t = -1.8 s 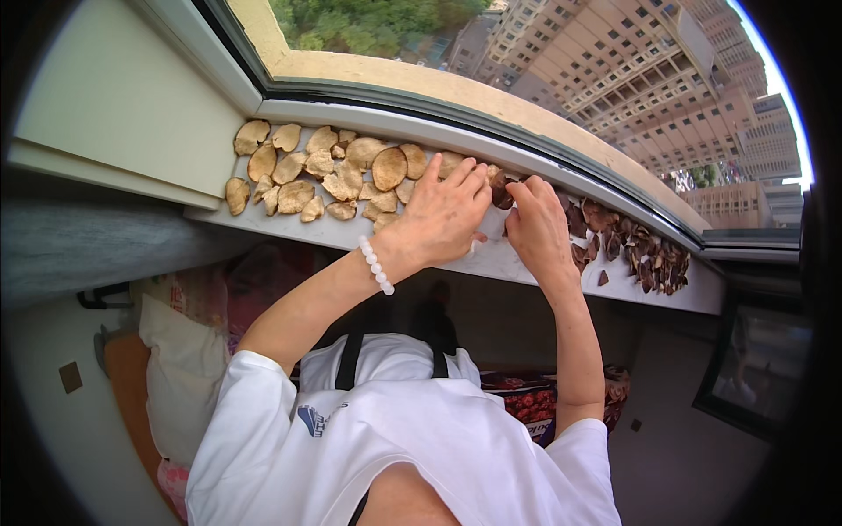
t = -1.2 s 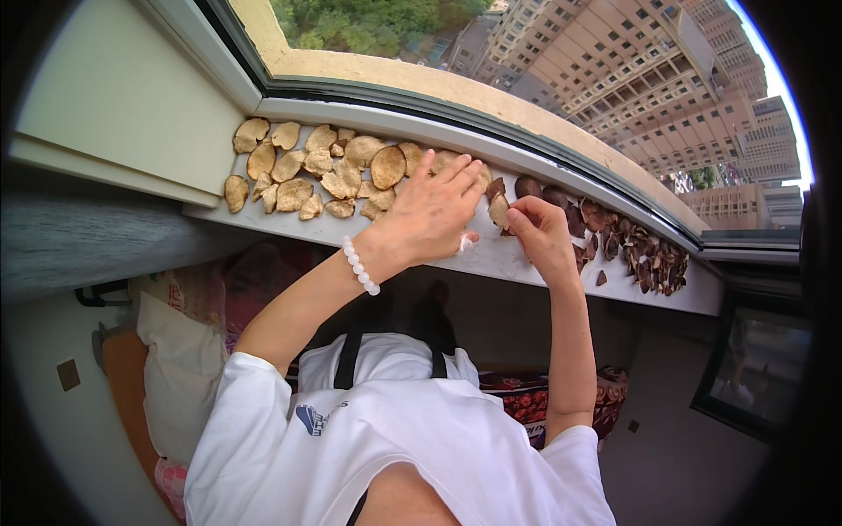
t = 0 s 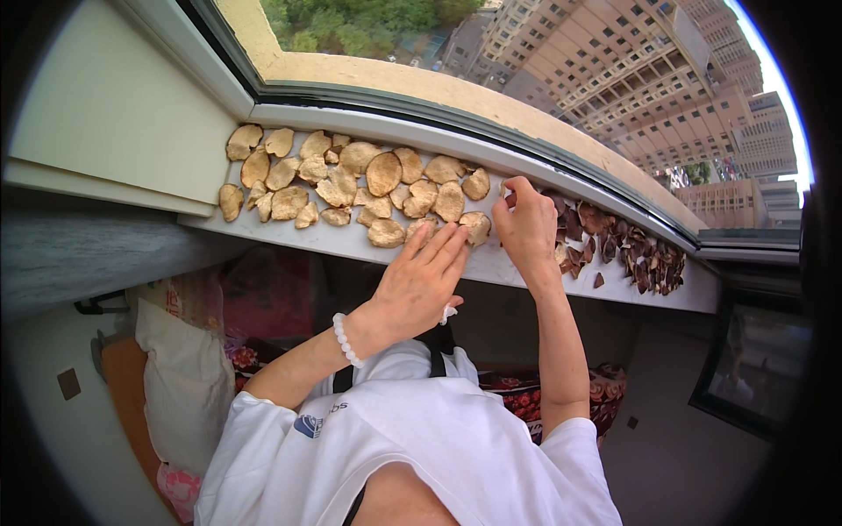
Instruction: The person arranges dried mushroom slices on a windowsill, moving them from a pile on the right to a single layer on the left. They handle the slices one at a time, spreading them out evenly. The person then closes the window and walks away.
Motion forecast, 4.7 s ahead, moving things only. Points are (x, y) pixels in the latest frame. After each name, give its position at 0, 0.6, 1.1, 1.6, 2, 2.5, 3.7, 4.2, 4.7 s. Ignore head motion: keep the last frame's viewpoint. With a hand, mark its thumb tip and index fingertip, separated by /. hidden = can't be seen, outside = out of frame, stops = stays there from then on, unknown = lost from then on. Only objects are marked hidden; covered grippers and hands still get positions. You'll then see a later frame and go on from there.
small dried mushroom slice: (507, 196) (498, 193) (491, 196) (484, 200) stops
round dried mushroom slice: (525, 193) (525, 193) (525, 193) (525, 193) (524, 190) (510, 191) stops
small dried mushroom slice: hidden hidden hidden (503, 235) (503, 235) (503, 235) (499, 219) stops
oval dried mushroom slice: hidden hidden hidden (520, 223) (520, 223) (520, 223) hidden (534, 229) (539, 220)
left hand: (455, 301)/(464, 249) (439, 304)/(449, 265) (438, 293)/(454, 259) stops
right hand: (502, 199)/(506, 190) (507, 200)/(507, 192) (508, 197)/(511, 200) (527, 178)/(535, 186) (515, 198)/(533, 197) (520, 178)/(528, 185) (513, 209)/(520, 214) (535, 239)/(546, 218) (548, 229)/(551, 218)

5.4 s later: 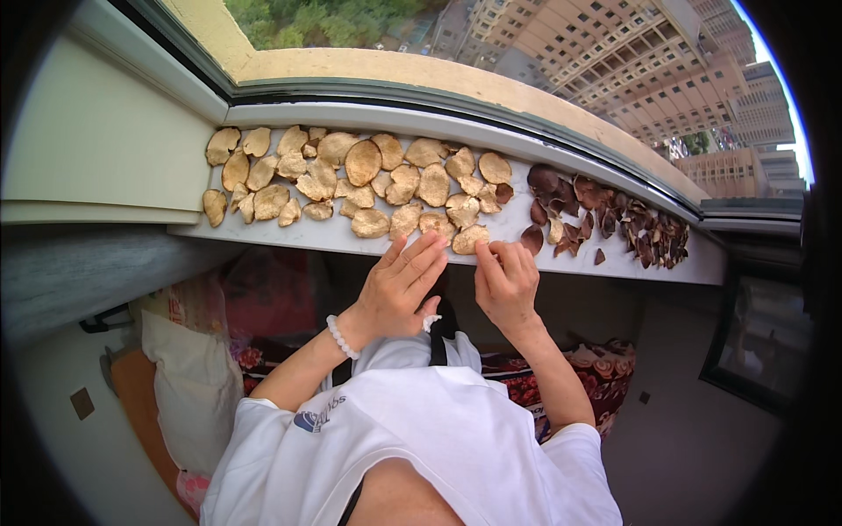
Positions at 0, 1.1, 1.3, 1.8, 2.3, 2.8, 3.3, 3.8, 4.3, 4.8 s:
oval dried mushroom slice: (470, 239) (492, 241) stops
small dried mushroom piece: (504, 193) (512, 197) (528, 203) stops
rounded dried mushroom slice: (531, 239) (531, 239) (531, 239) (510, 232) (508, 237) (516, 232) stops
small dried mushroom slice: (538, 212) (538, 212) (538, 212) (538, 212) (538, 212) (538, 201) (512, 215) stops
left hand: (429, 296)/(446, 255) (462, 306)/(472, 273) (467, 303)/(474, 270) (492, 299)/(494, 270) (504, 301)/(507, 270) (519, 290)/(523, 259) (517, 291)/(527, 256) (522, 294)/(532, 261) stops
right hand: (483, 259)/(480, 240) (510, 216)/(505, 210) (544, 224)/(539, 217) (510, 232)/(514, 226) (519, 253)/(513, 230) (542, 218)/(542, 210) (517, 206)/(521, 206) (549, 193)/(554, 183) (534, 176)/(550, 176) (567, 163)/(570, 152)

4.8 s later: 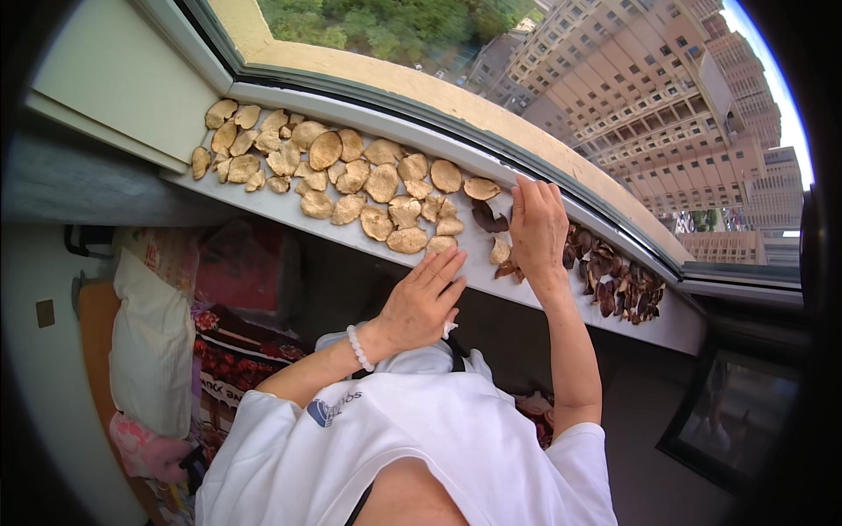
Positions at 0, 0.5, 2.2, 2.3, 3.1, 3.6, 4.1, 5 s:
small curled mushroom piece: (500, 250) (500, 250) (500, 250) (500, 250) (479, 244) (465, 241) stops
dried mushroom slice: hidden hidden hidden hidden hidden (523, 262) (493, 247) (488, 233)
left hand: (450, 313)/(462, 282) (447, 313)/(459, 282) (441, 316)/(454, 288) (440, 316)/(454, 288) (436, 316)/(452, 289) (435, 314)/(452, 291) (450, 318)/(462, 295) (481, 299)/(492, 274)
right hand: (511, 190)/(518, 180) (501, 227)/(495, 218) (519, 217)/(523, 216) (515, 225)/(521, 224) (490, 238)/(491, 231) (476, 268)/(476, 243) (493, 263)/(498, 247) (510, 259)/(509, 252)

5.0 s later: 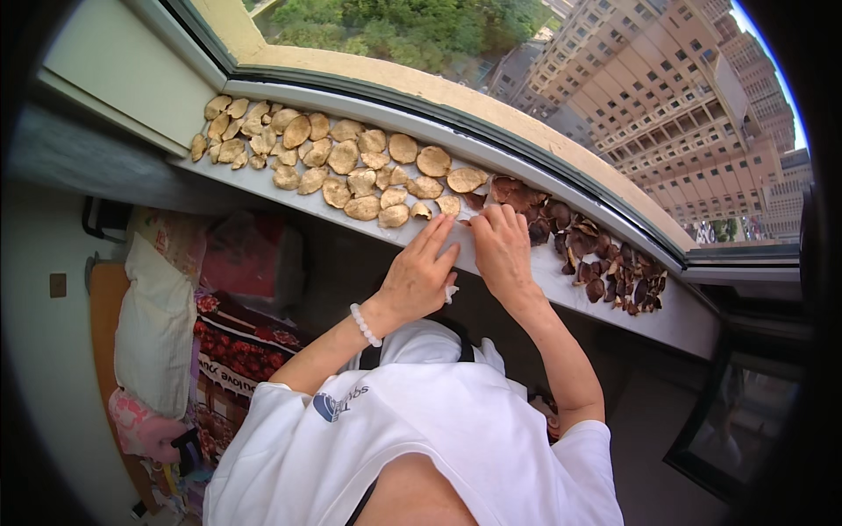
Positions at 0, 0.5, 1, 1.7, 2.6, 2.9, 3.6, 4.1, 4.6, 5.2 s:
left hand: (448, 276)/(456, 248) (453, 286)/(461, 261) (464, 287)/(473, 251) (461, 286)/(474, 248) (460, 287)/(474, 253) (460, 288)/(475, 253) (459, 291)/(470, 259) (466, 292)/(478, 250) stops
right hand: (478, 235)/(475, 227) (484, 212)/(484, 208) (508, 205)/(511, 197) (524, 190)/(523, 181) (502, 202)/(510, 184) (503, 203)/(506, 183) (486, 220)/(484, 206) (491, 225)/(490, 211) (495, 225)/(491, 209) (487, 222)/(482, 210)

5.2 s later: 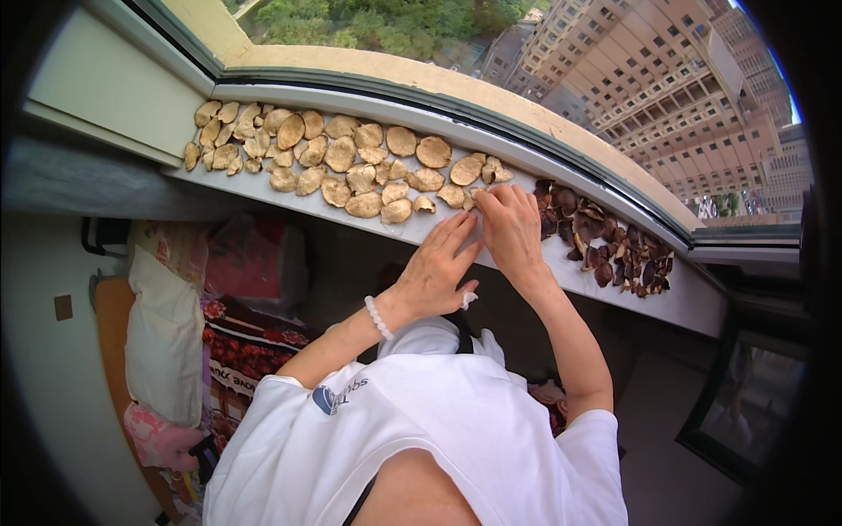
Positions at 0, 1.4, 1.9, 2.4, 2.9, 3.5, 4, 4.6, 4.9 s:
large ragged dried mushroom slice: hidden (523, 211) (538, 202) (501, 197) stops
oval dried mushroom slice: hidden (521, 235) (521, 235) (521, 235) (528, 235) (463, 222) stops
triangular dried mushroom piece: (528, 257) (528, 257) (528, 257) (528, 257) hidden hidden (497, 227) (484, 223) (484, 221)
left hand: (471, 283)/(479, 243) (448, 295)/(459, 260) (449, 287)/(457, 249) (447, 287)/(455, 252) (440, 290)/(455, 251) (440, 293)/(452, 263) (458, 284)/(467, 257) (456, 282)/(464, 259) (480, 286)/(493, 254)
right hand: (487, 212)/(482, 200) (523, 231)/(527, 215) (546, 206)/(547, 198) (519, 188)/(512, 176) (515, 251)/(528, 240) (476, 228)/(480, 217) (504, 232)/(505, 220) (511, 222)/(510, 218) (533, 214)/(537, 212)

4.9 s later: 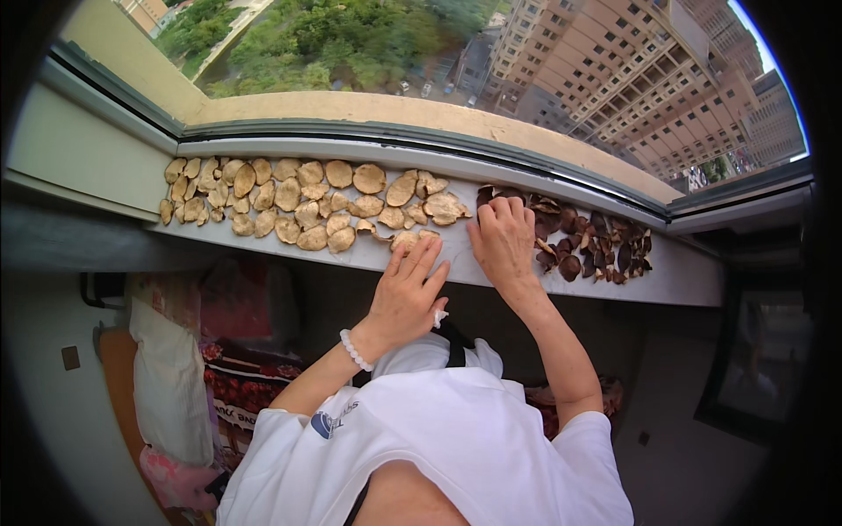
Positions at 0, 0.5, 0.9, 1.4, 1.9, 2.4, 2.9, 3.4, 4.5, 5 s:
long dried mushroom slice: (484, 200) (459, 232) (441, 235) stops
small curled mushroom piece: hidden (483, 195) (483, 195) (477, 197) (464, 196) (456, 189) stops
broad dried mushroom slice: hidden hidden hidden hidden hidden hidden (511, 228) (516, 217) (450, 250) (449, 250)
round dried mushroom slice: (507, 201) (507, 201) (507, 201) (507, 201) (507, 201) (507, 201) (507, 201) (507, 201) (499, 201) (476, 209)
left hand: (439, 301)/(445, 268) (436, 291)/(435, 259) (435, 294)/(435, 264) (458, 302)/(463, 266) (457, 300)/(461, 266) (456, 300)/(461, 267) (454, 301)/(460, 267) (446, 301)/(451, 270) (443, 310)/(448, 286) (441, 314)/(451, 287)
right hand: (480, 221)/(483, 218) (471, 227)/(469, 223) (463, 231)/(458, 225) (477, 211)/(482, 202) (472, 202)/(473, 196) (479, 196)/(480, 195) (524, 222)/(529, 212) (513, 224)/(516, 223) (494, 215)/(505, 208) (487, 194)/(497, 194)

